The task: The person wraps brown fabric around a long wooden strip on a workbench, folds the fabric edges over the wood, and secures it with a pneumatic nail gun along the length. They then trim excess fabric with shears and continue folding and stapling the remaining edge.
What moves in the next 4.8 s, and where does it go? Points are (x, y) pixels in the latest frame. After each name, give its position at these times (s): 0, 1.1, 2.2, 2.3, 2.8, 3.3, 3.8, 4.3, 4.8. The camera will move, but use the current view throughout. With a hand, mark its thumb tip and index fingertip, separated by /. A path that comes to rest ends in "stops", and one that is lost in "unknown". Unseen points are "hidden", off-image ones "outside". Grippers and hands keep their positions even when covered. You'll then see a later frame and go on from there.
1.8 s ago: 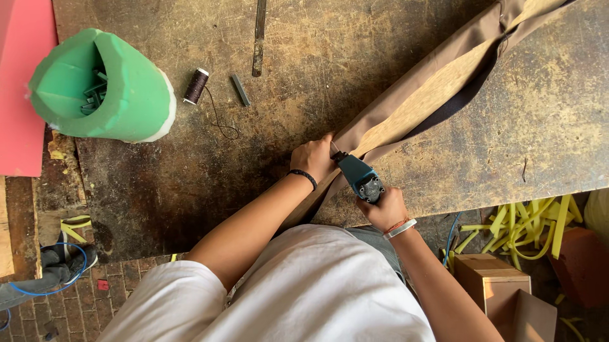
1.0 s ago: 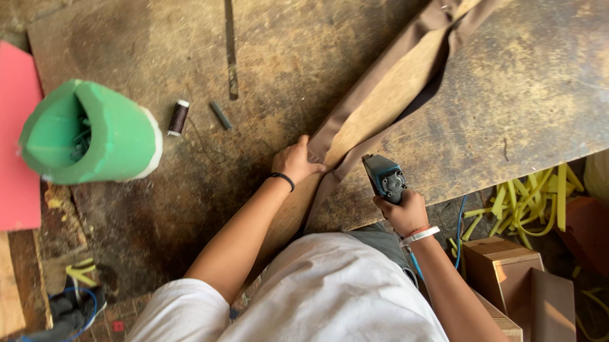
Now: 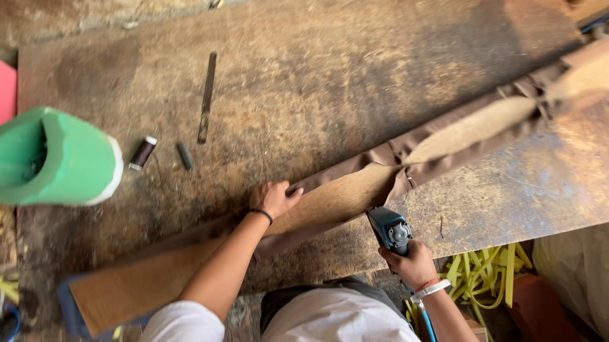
blue pneumatic nail gun: (392, 231) (120, 285) (72, 289) (69, 289) (61, 304) (67, 321) (74, 278) (50, 278) (46, 281)
long wooden strip wrapped in brown fabric: (366, 185) (236, 224) (205, 246) (201, 246) (239, 233) (225, 236) (215, 238) (224, 233) (220, 235)
left hand: (303, 189)/(285, 194) (122, 281)/(114, 269) (132, 302)/(129, 307) (127, 303)/(123, 310) (132, 272)/(134, 262) (130, 271)/(131, 268) (118, 264)/(115, 253) (110, 228)/(116, 227) (120, 263)/(114, 272)
right hand: (382, 250)/(394, 261) (189, 269)/(194, 246) (154, 272)/(169, 259) (152, 275)/(166, 260) (150, 288)/(161, 271) (147, 302)/(162, 289) (154, 261)/(169, 251) (140, 267)/(153, 258) (138, 262)/(151, 255)

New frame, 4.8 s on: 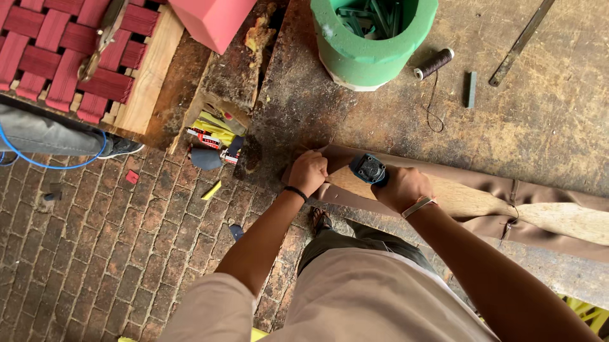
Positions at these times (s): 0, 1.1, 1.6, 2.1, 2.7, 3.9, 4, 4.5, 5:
blue pneumatic nail gun: (369, 169) (394, 173) (406, 182) (419, 192) (417, 165) (426, 183) stops
large brass-handled shears: (102, 40) (102, 40) (102, 40) (102, 40) (102, 40) (112, 39) (125, 40) (257, 151) (351, 232)
left hand: (324, 165)/(322, 171) (316, 169)/(319, 174) (465, 260)/(469, 273) outside (339, 183)/(345, 190) (144, 25)/(110, 2) (141, 33)/(120, 19) (271, 125)/(268, 139) (315, 181)/(323, 168)
right hand: (379, 182)/(385, 179) (396, 194)/(408, 187) (419, 204)/(432, 205) (414, 210)/(426, 203) (406, 189)/(414, 157) (232, 134)/(230, 125) (248, 140)/(247, 132) (264, 189)/(259, 182) (336, 259)/(339, 271)

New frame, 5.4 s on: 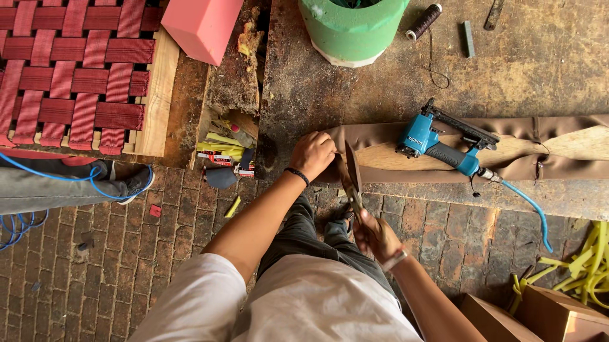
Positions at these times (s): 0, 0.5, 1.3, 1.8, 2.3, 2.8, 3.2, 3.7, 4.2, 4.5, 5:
large brass-handled shears: (355, 195) (347, 181) (363, 129) (363, 125) (364, 124) (366, 131) (379, 175) (345, 187) (347, 237) (334, 213) (328, 181)
left hand: (333, 150)/(329, 150) (330, 151)/(328, 152) (334, 111)/(331, 111) (271, 111)/(254, 95) (330, 158)/(330, 161) (329, 158)/(329, 160) (331, 160)/(330, 159) (329, 160)/(328, 159) (305, 172)/(311, 192) (317, 180)/(319, 189) (308, 184)/(310, 190)
right hand: (368, 211)/(357, 231) (350, 202)/(352, 220) (380, 154)/(392, 139) (393, 136)/(392, 119) (394, 102)/(386, 91) (400, 109)/(399, 101) (404, 182)/(405, 166) (353, 202)/(365, 192) (347, 264)/(354, 275) (324, 235)/(330, 249) (321, 200)/(329, 217)

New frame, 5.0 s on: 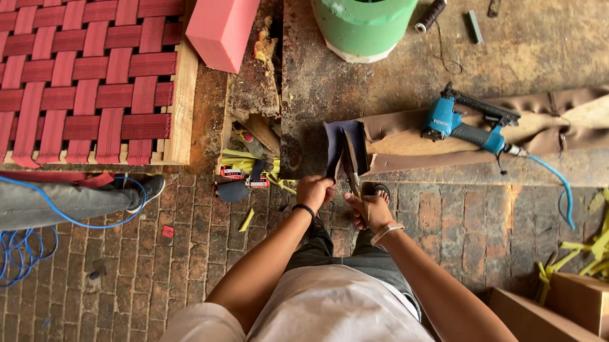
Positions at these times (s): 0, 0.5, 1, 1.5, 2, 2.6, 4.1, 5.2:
blue pneumatic nail gun: (466, 123) (466, 123) (466, 123) (466, 123) (466, 123) (445, 116) (482, 135) (462, 127)
long wooden strip wrapped in brown fabric: (500, 131) (500, 131) (501, 118) (505, 113) (513, 114) (524, 120) (512, 130) (530, 132)
large brass-handled shears: (352, 173) (330, 110) (315, 77) stops
dark and brown fabric offcut: (332, 152) (273, 180) hidden hidden hidden hidden hidden hidden
left hand: (331, 180)/(333, 186) (285, 192)/(288, 190) (354, 142)/(347, 148) (336, 132)/(357, 124) (362, 143)/(362, 130) (393, 151)/(373, 120) (363, 141)/(365, 135) (378, 130)/(375, 128)
right hand: (346, 193)/(355, 210) (333, 139)/(340, 141) (359, 139)/(366, 150) (362, 138)/(369, 152) (367, 139)/(375, 152) (446, 143)/(454, 120) (369, 144)/(370, 130) (456, 152)/(475, 134)

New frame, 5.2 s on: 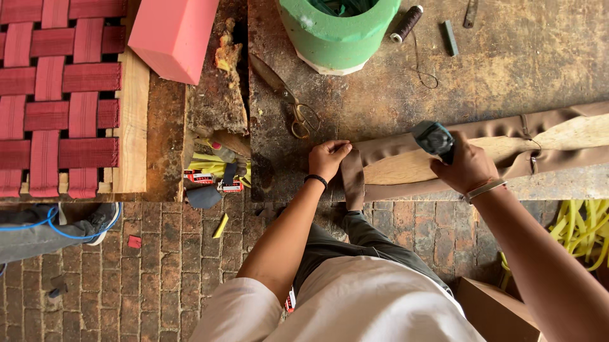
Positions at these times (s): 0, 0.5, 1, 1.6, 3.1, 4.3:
blue pneumatic nail gun: (435, 142) (378, 147) (426, 133) (417, 128) (417, 128) (367, 171)
long wooden strip wrapped in brown fabric: (500, 150) (484, 150) (492, 142) (476, 138) stops
left hand: (352, 143)/(349, 140) (353, 139)/(351, 136) (335, 175)/(337, 166) (337, 184)/(338, 180) (339, 180)/(340, 176) (352, 175)/(355, 191)
right hand: (429, 165)/(447, 147) (381, 166)/(397, 159) (425, 154)/(428, 128) (324, 177)/(319, 177) (349, 181)/(344, 181) (384, 177)/(395, 172)

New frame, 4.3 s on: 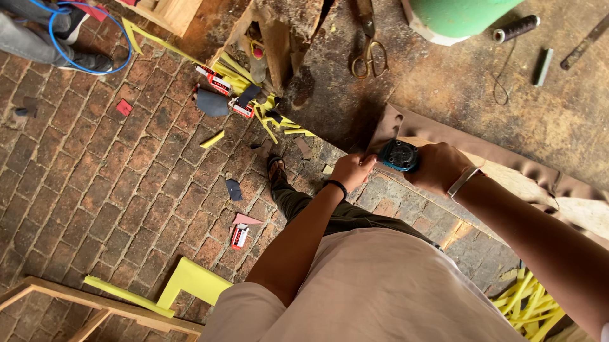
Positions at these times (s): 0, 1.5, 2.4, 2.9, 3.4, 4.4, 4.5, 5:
blue pneumatic nail gun: (399, 156) (490, 258) outside outside outside outside stops
long wooden strip wrapped in brown fabric: (514, 185) (531, 220) outside outside outside outside outside outside
left hand: (375, 157)/(368, 174) (379, 167)/(385, 167) (517, 246)/(516, 244) (608, 252)/outside outside outside outside outside/(533, 290)
right hand: (408, 172)/(420, 173) (450, 244)/(459, 250) (552, 341)/(578, 337) outside outside outside outside outside

